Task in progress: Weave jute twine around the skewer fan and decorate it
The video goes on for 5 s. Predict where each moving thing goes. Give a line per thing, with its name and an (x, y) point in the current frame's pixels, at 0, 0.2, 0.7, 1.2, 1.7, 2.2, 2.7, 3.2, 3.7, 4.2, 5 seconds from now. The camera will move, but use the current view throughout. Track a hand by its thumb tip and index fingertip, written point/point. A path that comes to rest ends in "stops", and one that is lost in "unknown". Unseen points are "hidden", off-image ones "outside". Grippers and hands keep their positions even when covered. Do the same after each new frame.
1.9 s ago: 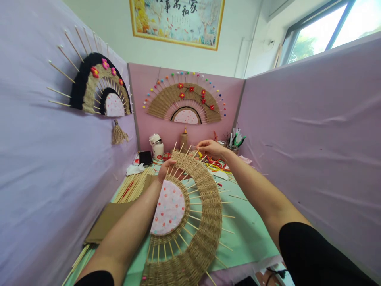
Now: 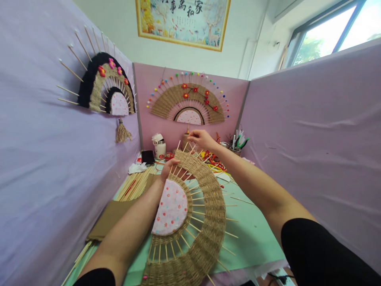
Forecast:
left hand: (180, 161)/(193, 154) (180, 161)/(191, 154) (183, 157)/(194, 154) (180, 150)/(193, 149) (181, 152)/(190, 148) (181, 151)/(188, 148) (182, 150)/(187, 148) (184, 149)/(184, 148) (184, 147)/(188, 150) (184, 150)/(187, 149) (178, 145)/(185, 146)
right hand: (188, 138)/(188, 140) (185, 138)/(187, 139) (184, 149)/(185, 148) (183, 150)/(184, 150) (181, 141)/(183, 143) (182, 140)/(184, 139) (198, 134)/(196, 142) (205, 135)/(198, 149) (203, 136)/(197, 152) (199, 135)/(197, 145) (205, 142)/(199, 151)

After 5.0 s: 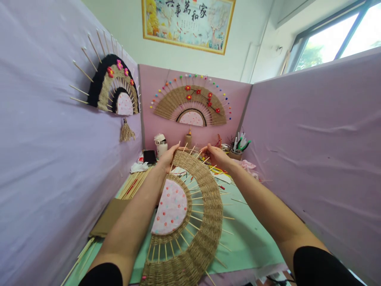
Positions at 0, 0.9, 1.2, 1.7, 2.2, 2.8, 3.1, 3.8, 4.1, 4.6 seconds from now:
woven jute skewer fan: (189, 215) (189, 217) (188, 217) (189, 217) (188, 217) (185, 220) (187, 221) (185, 219) (184, 212) (184, 206)
left hand: (181, 145)/(188, 147) (185, 153)/(191, 150) (185, 154)/(192, 150) (184, 153)/(192, 150) (181, 156)/(189, 152) (170, 184)/(179, 170) (170, 189)/(180, 175) (172, 190)/(178, 173) (172, 186)/(176, 172) (172, 180)/(174, 174)
right hand: (207, 143)/(201, 152) (209, 147)/(203, 158) (214, 147)/(208, 157) (219, 150)/(214, 158) (224, 160)/(212, 170) (224, 165)/(214, 174) (225, 167)/(217, 174) (229, 167)/(221, 175) (228, 166)/(219, 171) (223, 169)/(214, 175)

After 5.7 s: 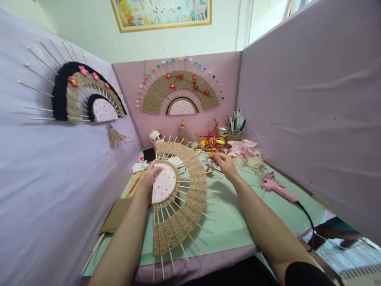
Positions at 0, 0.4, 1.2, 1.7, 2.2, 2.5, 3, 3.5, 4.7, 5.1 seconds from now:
woven jute skewer fan: (179, 191) (182, 190) (187, 189) (183, 182) (182, 177) (182, 176) (180, 172) (177, 170) (175, 163) (170, 159)
small jute twine bundle: (210, 172) (212, 173) (217, 176) (221, 176) (221, 179) (219, 186) (217, 185) (217, 186) (222, 177) (229, 174)
left hand: (163, 169)/(163, 159) (165, 169)/(165, 160) (171, 174)/(174, 173) (167, 170)/(171, 169) (164, 168)/(169, 167) (165, 168)/(170, 166) (163, 167)/(167, 166) (160, 166)/(166, 165) (165, 170)/(166, 164) (161, 167)/(162, 160)
right hand: (213, 153)/(208, 157) (211, 154)/(207, 161) (211, 155)/(210, 161) (215, 152)/(213, 158) (219, 149)/(211, 157) (219, 148)/(209, 158) (217, 150)/(213, 157) (218, 150)/(211, 156) (215, 152)/(214, 159) (219, 150)/(217, 157)

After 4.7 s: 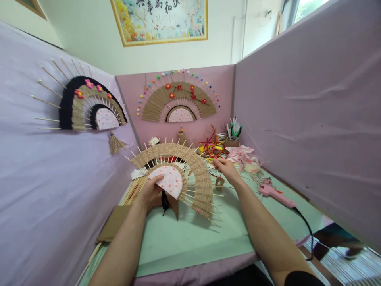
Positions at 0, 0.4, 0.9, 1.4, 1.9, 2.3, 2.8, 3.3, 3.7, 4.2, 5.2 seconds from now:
woven jute skewer fan: (174, 169) (169, 165) (168, 163) (168, 163) (169, 161) (170, 160) (166, 159) stops
small jute twine bundle: (220, 183) (227, 180) (226, 181) (225, 183) (227, 188) (226, 188) (226, 187) (225, 187) (222, 189) (227, 187) (237, 188)
left hand: (164, 176)/(165, 171) (160, 173)/(161, 167) (160, 172)/(161, 166) (160, 172)/(161, 167) (161, 172)/(162, 166) (162, 172)/(163, 166) (162, 172)/(162, 167) (159, 170)/(160, 165) stops
right hand: (213, 159)/(212, 166) (216, 156)/(215, 163) (216, 156)/(210, 165) (217, 156)/(212, 163) (224, 156)/(218, 161) (222, 158)/(213, 165) (219, 159)/(215, 166) (226, 160)/(218, 166) (221, 164)/(210, 171) (223, 162)/(216, 169) (209, 173)/(207, 175)

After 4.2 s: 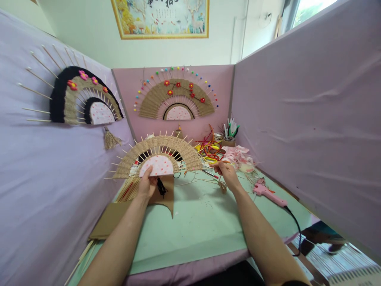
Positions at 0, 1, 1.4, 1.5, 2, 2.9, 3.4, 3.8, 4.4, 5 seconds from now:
woven jute skewer fan: (158, 155) (160, 156) (160, 157) (159, 157) (160, 159) (162, 158) (169, 162) (167, 163) (168, 166) (173, 169)
small jute twine bundle: (222, 186) (232, 187) (228, 189) (228, 190) (223, 193) (218, 195) (218, 199) (219, 197) (220, 193) (215, 194)
left hand: (153, 167)/(153, 162) (154, 167)/(155, 163) (154, 167)/(155, 163) (154, 168)/(154, 163) (154, 168)/(155, 164) (154, 168)/(155, 163) (157, 170)/(159, 165) (157, 170)/(158, 165) (156, 172)/(157, 167) (159, 173)/(161, 168)
right hand: (219, 161)/(212, 168) (205, 172)/(203, 174) (211, 169)/(214, 174) (211, 170)/(213, 173) (211, 169)/(212, 172) (204, 175)/(204, 178) (205, 183)/(209, 185) (205, 179)/(207, 177) (209, 178)/(213, 179) (204, 183)/(206, 183)

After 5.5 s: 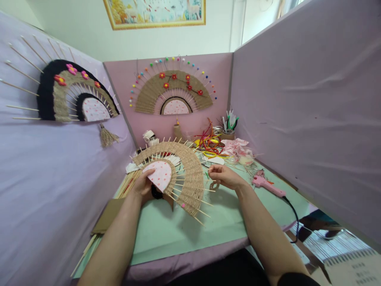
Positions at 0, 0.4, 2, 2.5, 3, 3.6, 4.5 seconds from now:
woven jute skewer fan: (171, 168) hidden (176, 178) (178, 184) (184, 184) stops
small jute twine bundle: (214, 186) (216, 185) (212, 191) (220, 198) stops
right hand: (209, 175)/(210, 174) (211, 169)/(213, 167) (205, 172)/(205, 172) (202, 171)/(205, 177) (201, 173)/(207, 178) (201, 175)/(205, 180) (200, 177)/(206, 182)

